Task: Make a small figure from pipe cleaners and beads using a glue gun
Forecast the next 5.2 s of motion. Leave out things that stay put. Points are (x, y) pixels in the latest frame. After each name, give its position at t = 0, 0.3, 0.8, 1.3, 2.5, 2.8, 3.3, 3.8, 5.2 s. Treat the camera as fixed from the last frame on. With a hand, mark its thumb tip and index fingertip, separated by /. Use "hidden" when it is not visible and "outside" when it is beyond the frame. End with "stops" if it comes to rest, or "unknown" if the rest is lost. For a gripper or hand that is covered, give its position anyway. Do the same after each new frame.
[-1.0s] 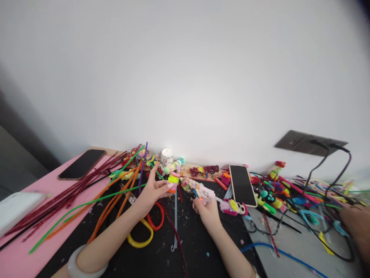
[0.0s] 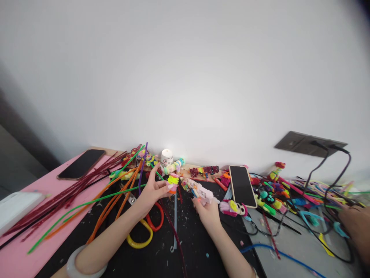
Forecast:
pale pink glue gun: (195, 190) (193, 191) (188, 184) stops
pink, yellow and orange pipe cleaner figure: (172, 183) (170, 179) (184, 200) (196, 193) (196, 194) stops
left hand: (175, 183)/(159, 164) (174, 182)/(157, 162) (186, 206)/(176, 174) (169, 175)/(174, 174) (162, 174)/(170, 178) (173, 180)/(168, 181) (171, 178)/(167, 174) (170, 176)/(172, 174) (163, 172)/(177, 174)

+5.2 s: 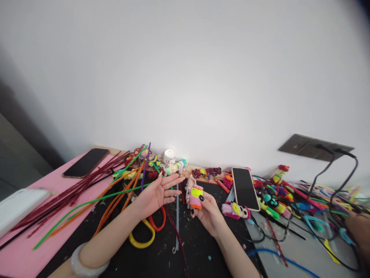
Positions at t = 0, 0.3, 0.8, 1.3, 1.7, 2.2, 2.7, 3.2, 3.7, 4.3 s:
pink, yellow and orange pipe cleaner figure: (197, 197) (197, 197) (197, 197) (197, 197) (195, 198) (188, 203) (170, 181) (166, 178) (153, 171) (169, 180)
dark red pipe cleaner: (180, 242) (180, 242) (180, 242) (180, 242) (180, 242) (180, 242) (180, 242) (179, 227) (201, 220) (199, 232)
left hand: (166, 173)/(179, 175) (168, 174)/(181, 175) (167, 174)/(178, 177) (165, 176)/(178, 176) (172, 183)/(181, 175) (187, 210)/(188, 183) (177, 187)/(169, 169) (175, 183)/(164, 170) (161, 169)/(152, 165) (175, 183)/(168, 170)
right hand: (198, 198)/(192, 194) (199, 198)/(192, 194) (200, 199)/(193, 193) (200, 199)/(193, 194) (198, 200)/(191, 194) (193, 205)/(190, 196) (188, 204)/(186, 199) (177, 228)/(176, 227) (189, 199)/(192, 203) (181, 206)/(183, 213)

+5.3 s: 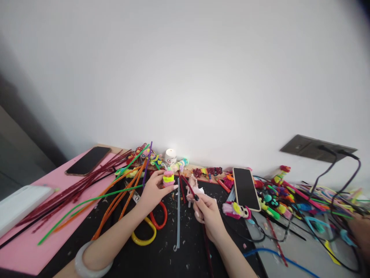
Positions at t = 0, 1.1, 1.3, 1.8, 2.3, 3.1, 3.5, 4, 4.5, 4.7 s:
pink, yellow and orange pipe cleaner figure: (168, 179) (173, 186) (173, 186) (173, 185) (173, 185) (173, 187) (173, 188) (173, 194) (174, 201) (173, 204)
dark red pipe cleaner: (204, 226) (192, 195) (192, 195) (190, 196) (189, 196) (187, 199) (186, 201) (186, 201) (186, 205) (186, 207)
left hand: (175, 185)/(172, 179) (179, 189)/(177, 188) (179, 189)/(177, 189) (179, 187)/(176, 191) (177, 186)/(172, 194) (177, 186)/(170, 196) (179, 185)/(175, 195) (178, 186)/(176, 198) (177, 191)/(174, 210) (176, 195)/(171, 215)
right hand: (193, 195)/(188, 202) (192, 195)/(190, 204) (192, 196)/(190, 205) (191, 197)/(192, 207) (191, 198)/(192, 208) (188, 200)/(189, 210) (186, 201)/(187, 210) (185, 201)/(186, 212) (185, 201)/(187, 214) (183, 204)/(187, 216)

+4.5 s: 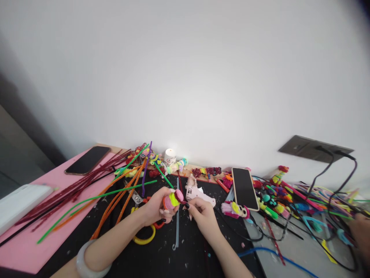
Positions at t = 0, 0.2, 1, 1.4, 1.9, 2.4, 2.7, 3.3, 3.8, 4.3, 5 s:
pink, yellow and orange pipe cleaner figure: (173, 200) (173, 203) (173, 208) (173, 209) (173, 209) (173, 210) (173, 210) (173, 211) (174, 209) stops
left hand: (176, 191)/(173, 210) (176, 194)/(170, 214) (178, 198)/(172, 222) (177, 199)/(170, 222) (177, 199)/(170, 223) (178, 199)/(170, 224) (177, 199)/(170, 225) (177, 201)/(169, 225) (178, 199)/(172, 223) (177, 197)/(173, 219) (175, 199)/(169, 220)

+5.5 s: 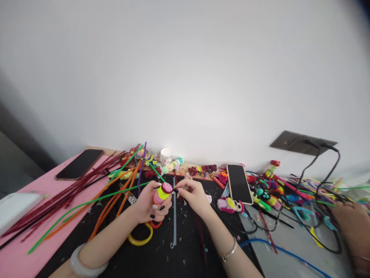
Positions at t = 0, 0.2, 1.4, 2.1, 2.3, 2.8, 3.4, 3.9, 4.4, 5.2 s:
pink, yellow and orange pipe cleaner figure: (162, 193) (160, 190) (161, 192) (164, 202) (165, 204) (172, 208) (169, 198) (161, 185) (161, 181) (164, 182)
dark red pipe cleaner: (198, 222) (197, 209) (198, 194) (178, 177) (179, 175) (173, 161) (184, 161) (189, 184) (193, 184) (196, 180)
left hand: (164, 184)/(159, 205) (161, 181)/(156, 201) (163, 183)/(160, 203) (165, 193)/(162, 203) (167, 195)/(163, 207) (178, 206)/(168, 215) (171, 201)/(162, 204) (168, 184)/(156, 194) (167, 177)/(161, 190) (167, 175)/(164, 189)
right hand: (174, 190)/(174, 191) (167, 186)/(171, 187) (183, 183)/(182, 184) (169, 188)/(179, 195) (169, 186)/(180, 192) (172, 187)/(182, 194) (178, 185)/(183, 191) (176, 186)/(184, 191) (178, 184)/(186, 191) (179, 183)/(179, 192)

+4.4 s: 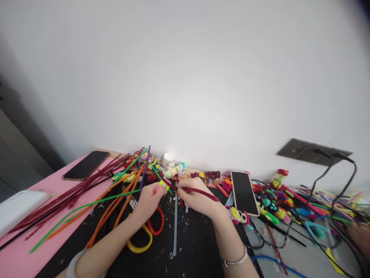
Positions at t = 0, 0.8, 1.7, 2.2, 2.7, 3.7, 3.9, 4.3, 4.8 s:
pink, yellow and orange pipe cleaner figure: (162, 186) (166, 187) (167, 185) (169, 184) (168, 185) (175, 199) (175, 200) (174, 200) (174, 203)
dark red pipe cleaner: (195, 191) (198, 187) (197, 186) (200, 186) (199, 186) (210, 231) (209, 235) (206, 235) (201, 240)
left hand: (169, 182)/(162, 195) (169, 180)/(166, 194) (171, 179)/(169, 193) (173, 186)/(169, 192) (171, 184)/(165, 195) (180, 195)/(171, 204) (180, 195)/(170, 204) (179, 194)/(169, 206) (179, 196)/(171, 210)
right hand: (179, 190)/(188, 197) (181, 189)/(180, 198) (179, 188)/(179, 197) (183, 189)/(184, 197) (181, 191)/(182, 199) (187, 203)/(185, 219) (186, 204)/(185, 221) (185, 205)/(185, 218) (186, 210)/(182, 204)

